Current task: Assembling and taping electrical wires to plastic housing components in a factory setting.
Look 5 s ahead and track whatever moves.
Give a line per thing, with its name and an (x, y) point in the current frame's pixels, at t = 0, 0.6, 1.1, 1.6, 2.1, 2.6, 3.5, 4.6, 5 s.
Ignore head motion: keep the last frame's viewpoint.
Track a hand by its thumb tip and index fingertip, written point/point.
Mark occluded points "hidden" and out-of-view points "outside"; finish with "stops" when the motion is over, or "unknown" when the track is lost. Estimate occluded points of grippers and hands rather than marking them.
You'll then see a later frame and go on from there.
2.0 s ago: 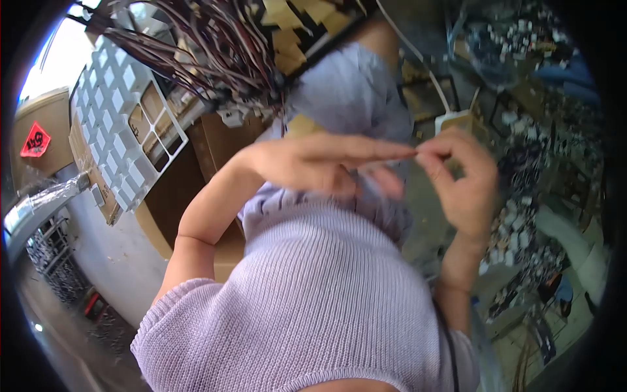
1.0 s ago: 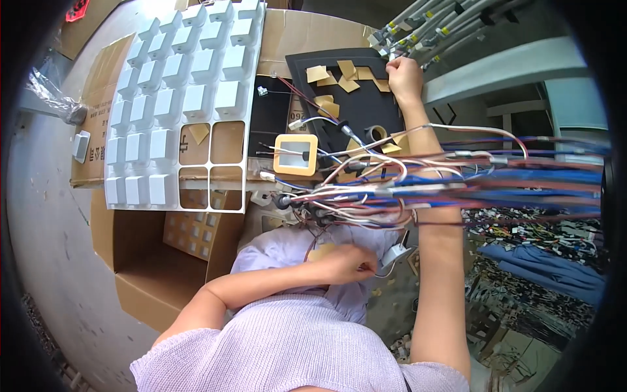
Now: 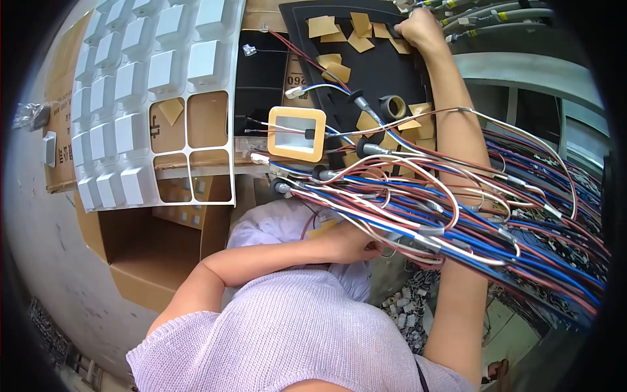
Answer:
white plastic housing with tan adhesive rim: hidden (393, 230) (397, 230) (402, 238) (401, 239) (404, 254) (401, 259) (373, 275) (334, 279)
black foam piece: hidden (385, 32) (395, 30) (433, 49) (427, 255) (397, 276) (386, 253) (325, 313) (295, 283)
white and brown wire pair: (388, 254) (385, 248) (387, 249) (389, 254) (414, 210) (412, 232) (401, 265) (395, 255) (418, 226)
left hand: (377, 255)/(379, 248) (374, 255)/(376, 249) (374, 251)/(374, 244) (371, 251)/(372, 246) (378, 248)/(376, 247) (391, 274)/(385, 267) (385, 257)/(372, 250) (376, 288)/(383, 269) (354, 278)/(345, 267)
right hand: (397, 27)/(407, 25) (398, 38)/(406, 39) (400, 38)/(403, 25) (420, 45)/(418, 40) (431, 250)/(433, 242) (400, 275)/(401, 268) (388, 268)/(408, 258) (336, 324)/(346, 319) (379, 270)/(376, 264)

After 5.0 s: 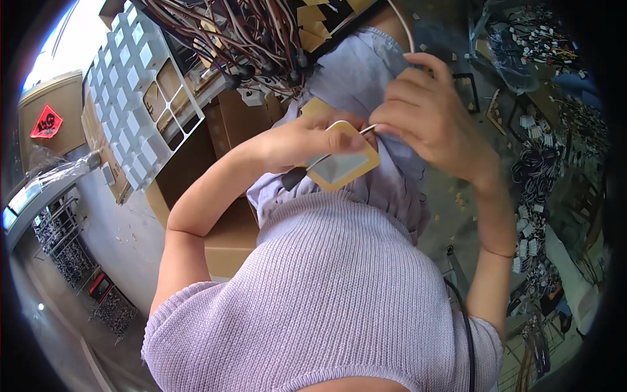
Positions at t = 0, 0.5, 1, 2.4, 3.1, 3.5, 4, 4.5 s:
white plastic housing with tan adhesive rim: (342, 159) (357, 206) (364, 226) (434, 94) (422, 64) (439, 66) (424, 82) (420, 90)
white and brown wire pair: (408, 39) (422, 107) (445, 150) (443, 21) outside outside (391, 20) (389, 24)
left hand: (356, 143)/(364, 144) (365, 219)/(381, 198) (371, 235)/(386, 215) (442, 127)/(447, 73) (414, 40)/(426, 28) (435, 57)/(435, 36) (433, 86)/(427, 65) (430, 101)/(438, 70)
right hand: (395, 123)/(385, 115) (385, 187)/(378, 174) (403, 209)/(404, 206) (427, 105)/(438, 106) (423, 118)/(440, 116) (428, 116)/(431, 109) (414, 122)/(446, 103) (411, 112)/(414, 96)

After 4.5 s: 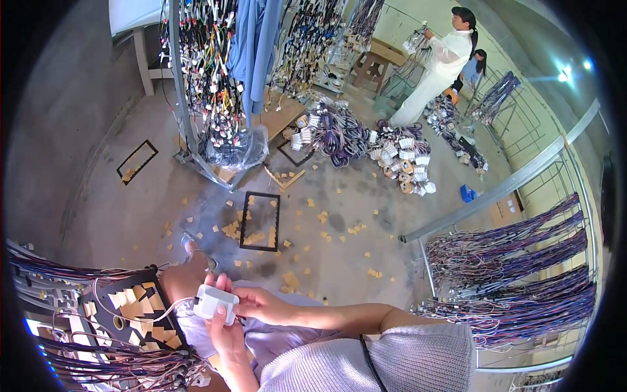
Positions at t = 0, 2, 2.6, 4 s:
white plastic housing with tan adhesive rim: (217, 305) (209, 331) (223, 315) (227, 319)
roll of gray tape: (119, 322) (210, 295) (219, 298) (188, 316)
white and brown wire pair: (171, 309) (172, 334) (189, 318) (179, 300)
left hand: (221, 308)/(209, 279) (232, 334)/(206, 292) (240, 319)/(218, 297) (233, 324)/(239, 297)
right hand: (234, 310)/(225, 302) (224, 294)/(207, 275) (235, 300)/(215, 279) (210, 291)/(199, 280)

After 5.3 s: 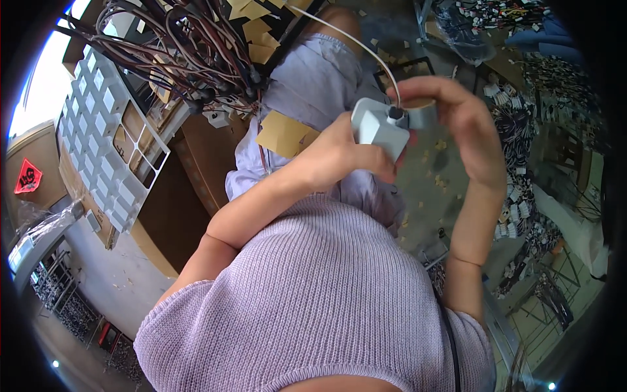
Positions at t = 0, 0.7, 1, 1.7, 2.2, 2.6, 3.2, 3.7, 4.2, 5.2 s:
white plastic housing with tan adhesive rim: (380, 130) (376, 126) (384, 131) (379, 117) (369, 127) (373, 187) (374, 193) (379, 179) (370, 137) (366, 162)
roll of gray tape: (419, 114) (390, 97) (400, 103) (422, 117) (364, 75) (403, 125) (394, 132) (389, 127) (411, 117) (378, 103)
white and brown wire pair: (377, 59) (378, 61) (385, 59) (390, 56) (371, 52) (421, 98) (459, 119) (457, 103) (416, 69) (383, 86)
left hand: (390, 170)/(409, 149) (382, 152)/(390, 110) (383, 157)/(394, 118) (382, 146)/(386, 103) (378, 143)/(398, 134) (352, 182)/(431, 173) (361, 193)/(408, 233) (370, 207)/(411, 208) (379, 171)/(382, 152) (369, 182)/(397, 171)
right hand: (454, 103)/(414, 86) (402, 112)/(406, 102) (408, 125)/(404, 109) (407, 131)/(414, 68) (425, 96)/(413, 66) (424, 175)/(366, 114) (408, 161)/(410, 163) (408, 160)/(401, 156) (402, 134)/(394, 120) (392, 132)/(385, 134)

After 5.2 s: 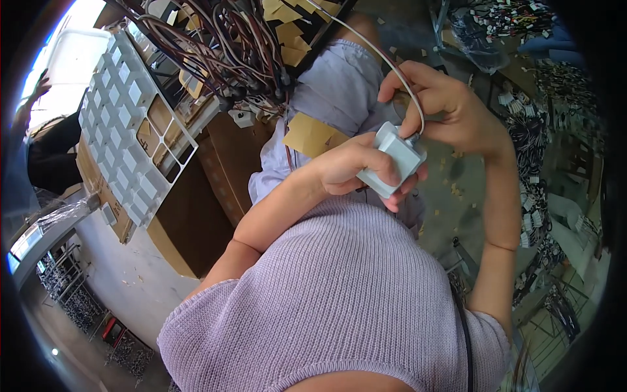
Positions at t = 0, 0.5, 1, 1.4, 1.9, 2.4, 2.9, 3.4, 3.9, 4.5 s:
white plastic housing with tan adhesive rim: (392, 160) (371, 115) (347, 90) (340, 39) (313, 17) (319, 14) (300, 15) (290, 10) (295, 8) (313, 60)
roll of gray tape: (404, 104) hidden hidden hidden outside hidden hidden hidden hidden hidden
white and brown wire pair: (409, 88) (385, 48) (337, 1) outside outside outside outside outside hidden hidden
left hand: (396, 178)/(421, 170) (385, 139)/(400, 120) (319, 100)/(393, 110) (305, 46)/(385, 65) (288, 9)/(360, 35) (304, 1)/(362, 16) (280, 10)/(341, 7) (265, 11)/(331, 1) (276, 7)/(336, 1) (299, 58)/(364, 64)
right hand: (416, 133)/(410, 133) (400, 97)/(402, 93) (374, 53)/(379, 54) (369, 10)/(379, 15) outside outside outside outside outside (354, 28)/(328, 20)

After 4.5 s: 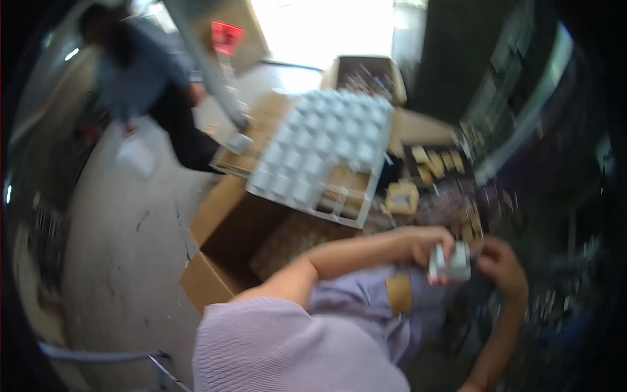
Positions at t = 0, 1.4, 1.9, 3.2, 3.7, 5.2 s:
white plastic housing with tan adhesive rim: (450, 262) (435, 303) (438, 290) (426, 284) (435, 301) (434, 301)
roll of gray tape: hidden (450, 302) (451, 285) (445, 322) hidden (452, 276)
white and brown wire pair: hidden (501, 289) (465, 252) (441, 247) (461, 282) (464, 280)
left hand: (450, 256)/(461, 282) (441, 314)/(446, 318) (436, 308)/(452, 303) (430, 295)/(440, 290) (431, 310)/(450, 291) (434, 318)/(443, 309)
right hand: (478, 266)/(473, 254) (457, 315)/(453, 279) (453, 282)/(451, 278) (446, 311)/(449, 312) (456, 299)/(457, 302) (456, 311)/(451, 301)

